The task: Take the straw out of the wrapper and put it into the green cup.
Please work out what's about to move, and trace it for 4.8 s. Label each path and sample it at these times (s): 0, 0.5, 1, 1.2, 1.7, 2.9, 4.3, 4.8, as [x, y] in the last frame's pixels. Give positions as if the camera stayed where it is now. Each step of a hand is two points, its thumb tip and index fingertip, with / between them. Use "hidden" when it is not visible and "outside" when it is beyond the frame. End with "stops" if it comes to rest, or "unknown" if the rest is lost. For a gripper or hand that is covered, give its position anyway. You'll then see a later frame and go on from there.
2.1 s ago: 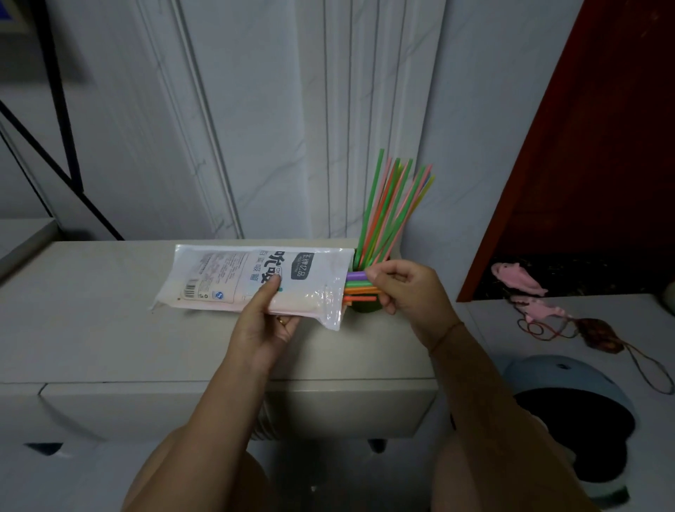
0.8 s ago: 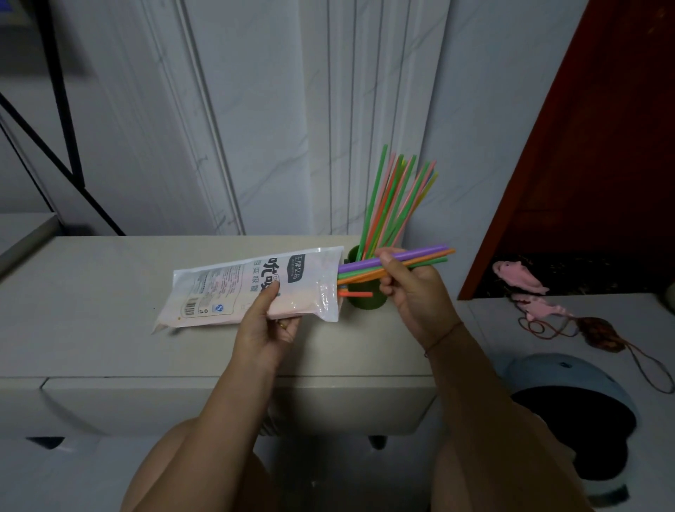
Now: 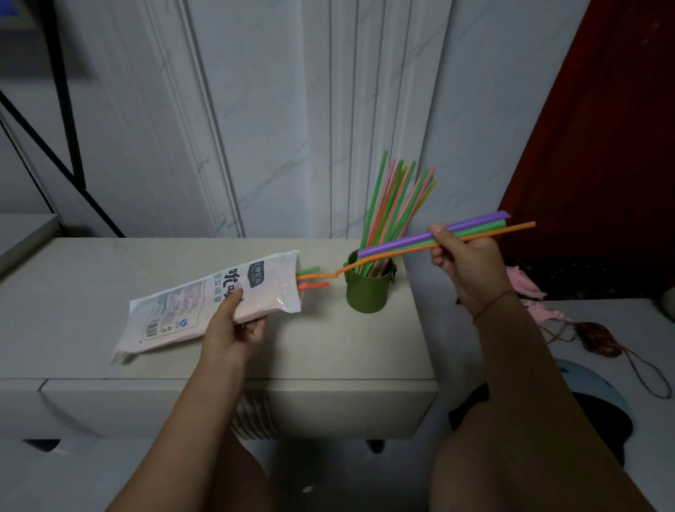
white plastic straw package: [212, 303] [222, 301] [233, 296] [237, 294] [241, 266] [252, 292] [216, 293] [234, 291]
bunch of purple, green and orange straws: [436, 239] [436, 222] [392, 227] [392, 229] [391, 228] [391, 228] [391, 228] hidden
bunch of pink, orange and green straws: hidden hidden hidden hidden [364, 292] [380, 272] [455, 216] [402, 223]
left hand: [249, 288]/[243, 286] [259, 289]/[253, 286] [267, 285]/[260, 281] [272, 284]/[264, 279] [287, 271]/[277, 257] [284, 286]/[275, 277] [252, 282]/[244, 277] [269, 283]/[260, 277]
right hand: [434, 226]/[430, 229] [425, 211]/[424, 221] [394, 233]/[395, 230] [394, 237]/[397, 241] [373, 270]/[360, 272] [364, 267]/[358, 260] [448, 204]/[444, 209] [385, 230]/[386, 234]

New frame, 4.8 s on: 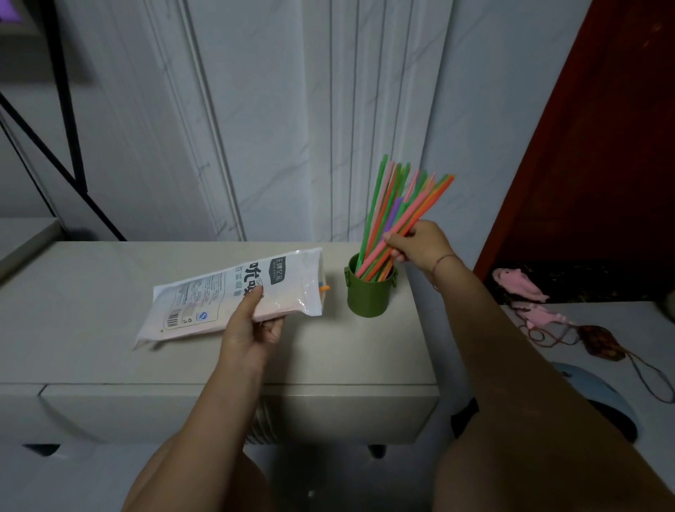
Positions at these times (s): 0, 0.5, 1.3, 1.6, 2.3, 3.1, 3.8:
white plastic straw package: [234, 296] [239, 293] [250, 260] [239, 261] [225, 298] [269, 295] [265, 298]
bunch of pink, orange and green straws: [403, 227] [389, 224] hidden hidden hidden hidden hidden
bunch of blue, orange and red straws: hidden hidden hidden [360, 307] [353, 288] [368, 277] [365, 276]
left hand: [269, 287]/[260, 281] [273, 287]/[264, 281] [298, 276]/[284, 255] [289, 276]/[275, 256] [265, 288]/[256, 283] [295, 286]/[292, 279] [294, 289]/[289, 282]
right hand: [386, 234]/[387, 238] [388, 231]/[389, 236] [368, 280]/[346, 276] [358, 277]/[340, 272] [382, 273]/[376, 276] [348, 277]/[351, 278] [348, 273]/[349, 276]

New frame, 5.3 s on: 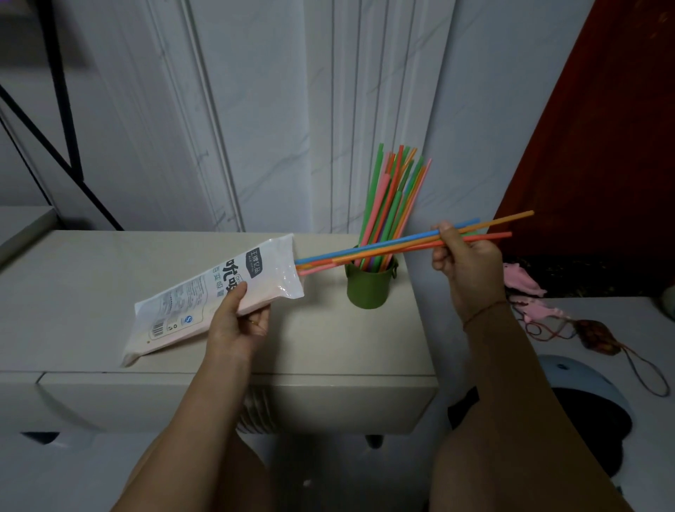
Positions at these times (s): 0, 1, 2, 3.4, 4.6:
white plastic straw package: [215, 297] [217, 286] [230, 282] [233, 272] [238, 240]
bunch of blue, orange and red straws: [413, 242] [484, 197] [412, 202] [396, 217] hidden
left hand: [253, 283]/[243, 277] [255, 269]/[245, 263] [267, 273]/[257, 266] [273, 265]/[262, 256] [292, 257]/[280, 239]
right hand: [443, 221]/[433, 229] [505, 167]/[495, 179] [405, 187]/[410, 191] [412, 213]/[414, 223] [371, 279]/[347, 282]

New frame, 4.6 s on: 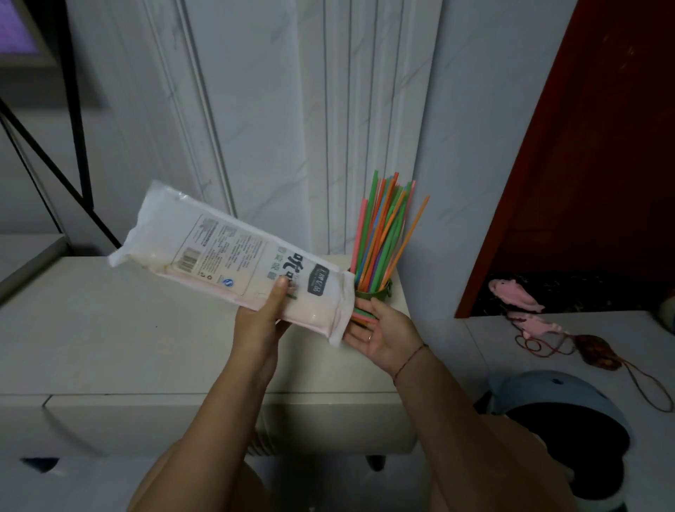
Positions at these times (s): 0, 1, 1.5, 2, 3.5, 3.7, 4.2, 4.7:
white plastic straw package: [238, 264] [256, 308] [223, 311] [227, 308] [244, 273] [252, 258] [242, 283] [245, 306]
bunch of thin pink, orange and green straws: [363, 315] [390, 296] [416, 250] [445, 208] hidden hidden hidden hidden
bunch of purple, yellow and pink straws: hidden hidden hidden hidden hidden hidden [357, 323] [360, 299]
left hand: [289, 279]/[278, 262] [292, 303]/[284, 298] [260, 298]/[252, 295] [265, 296]/[258, 293] [289, 281]/[282, 269] [303, 284]/[295, 267] [283, 292]/[274, 281] [281, 305]/[272, 296]
right hand: [365, 299]/[343, 301] [359, 289]/[350, 282] [425, 237]/[418, 241] [443, 190]/[440, 197] [372, 286]/[361, 294] [356, 287]/[326, 283] [352, 310]/[348, 309] [374, 285]/[371, 285]

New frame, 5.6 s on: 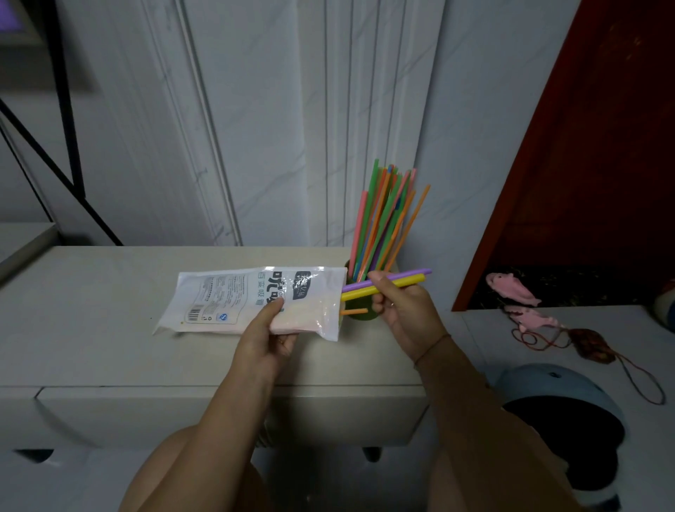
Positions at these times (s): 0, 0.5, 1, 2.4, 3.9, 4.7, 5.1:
white plastic straw package: [254, 301] [251, 303] [227, 315] [248, 299] [248, 258] [235, 295] [252, 296]
bunch of purple, yellow and pink straws: [384, 284] [387, 277] [416, 251] [375, 242] stops
bunch of orange and yellow straws: hidden hidden hidden hidden [361, 333] [360, 289] [367, 301]
left hand: [290, 301]/[282, 293] [286, 303]/[277, 295] [266, 308]/[258, 303] [282, 297]/[273, 291] [298, 288]/[285, 267] [279, 300]/[271, 289] [287, 297]/[281, 290]
right hand: [371, 275]/[368, 275] [374, 271]/[370, 271] [403, 246]/[400, 247] [376, 249]/[384, 251] [347, 299]/[333, 300] [385, 283]/[380, 283] [361, 291]/[353, 296]

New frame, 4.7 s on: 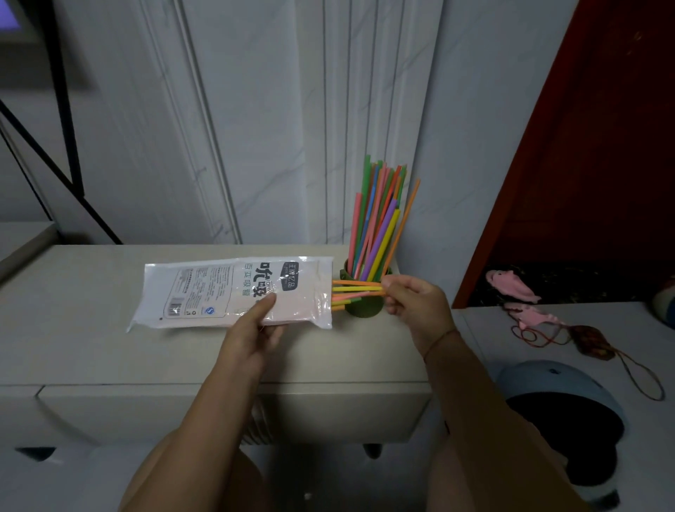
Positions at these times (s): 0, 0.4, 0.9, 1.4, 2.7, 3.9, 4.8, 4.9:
white plastic straw package: [235, 292] [252, 293] [256, 301] [273, 304] [247, 300] [229, 269] [232, 302] [237, 303]
bunch of orange and yellow straws: [360, 286] [367, 298] [385, 290] [407, 266] [391, 227] hidden hidden hidden
bunch of pink, green and yellow straws: hidden hidden [356, 312] [363, 324] [340, 303] [346, 323] [382, 282] [386, 279]
left hand: [279, 298]/[271, 286] [287, 295]/[280, 288] [290, 303]/[283, 296] [300, 306]/[295, 299] [277, 299]/[271, 295] [272, 282]/[264, 271] [271, 298]/[264, 293] [277, 300]/[270, 295]
right hand: [385, 280]/[380, 280] [361, 288]/[353, 294] [370, 282]/[362, 283] [368, 272]/[360, 273] [368, 255]/[370, 252] [342, 310]/[338, 310] [375, 275]/[371, 276] [375, 273]/[371, 274]

